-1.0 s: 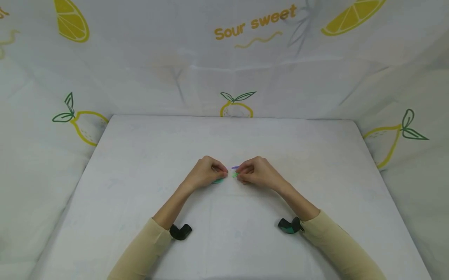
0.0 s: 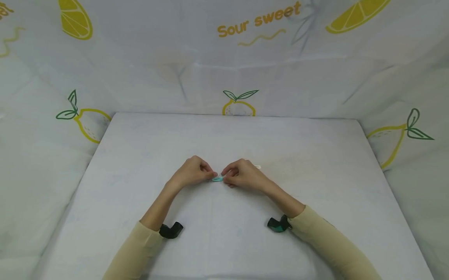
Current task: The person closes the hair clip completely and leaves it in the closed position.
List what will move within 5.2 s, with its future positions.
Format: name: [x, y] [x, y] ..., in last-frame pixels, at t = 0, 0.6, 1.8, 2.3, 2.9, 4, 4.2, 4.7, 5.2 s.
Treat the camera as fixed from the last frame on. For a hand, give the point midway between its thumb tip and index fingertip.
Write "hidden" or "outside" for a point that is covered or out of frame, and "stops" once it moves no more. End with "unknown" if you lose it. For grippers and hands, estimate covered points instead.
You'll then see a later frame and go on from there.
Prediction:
turquoise snap hair clip: [217, 179] [219, 179] [222, 179] [225, 178] [230, 175] [240, 173] [242, 174] [243, 177] [243, 178]
left hand: [219, 178] [217, 181] [222, 183] [225, 181] [230, 179] [238, 178] [240, 179] stops
right hand: [228, 179] [227, 181] [232, 178] [235, 178] [241, 174] [250, 175] [252, 176] [255, 179] [255, 179]

